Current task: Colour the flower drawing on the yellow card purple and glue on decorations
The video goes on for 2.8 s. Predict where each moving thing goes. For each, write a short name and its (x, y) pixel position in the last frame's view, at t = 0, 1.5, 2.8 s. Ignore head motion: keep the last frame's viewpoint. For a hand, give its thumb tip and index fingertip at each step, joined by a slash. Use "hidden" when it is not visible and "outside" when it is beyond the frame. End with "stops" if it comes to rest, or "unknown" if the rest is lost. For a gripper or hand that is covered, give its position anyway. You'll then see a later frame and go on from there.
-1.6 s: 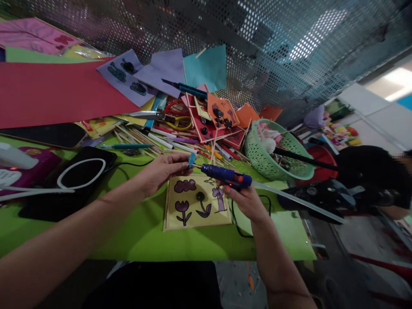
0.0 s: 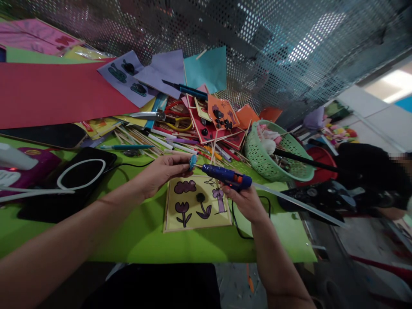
blue hot glue gun: (227, 177) (224, 179) (256, 170)
left hand: (195, 169)/(195, 163) (193, 168)/(194, 163) (190, 187)/(189, 185)
right hand: (220, 187)/(223, 182) (219, 188)/(221, 185) (252, 182)/(242, 182)

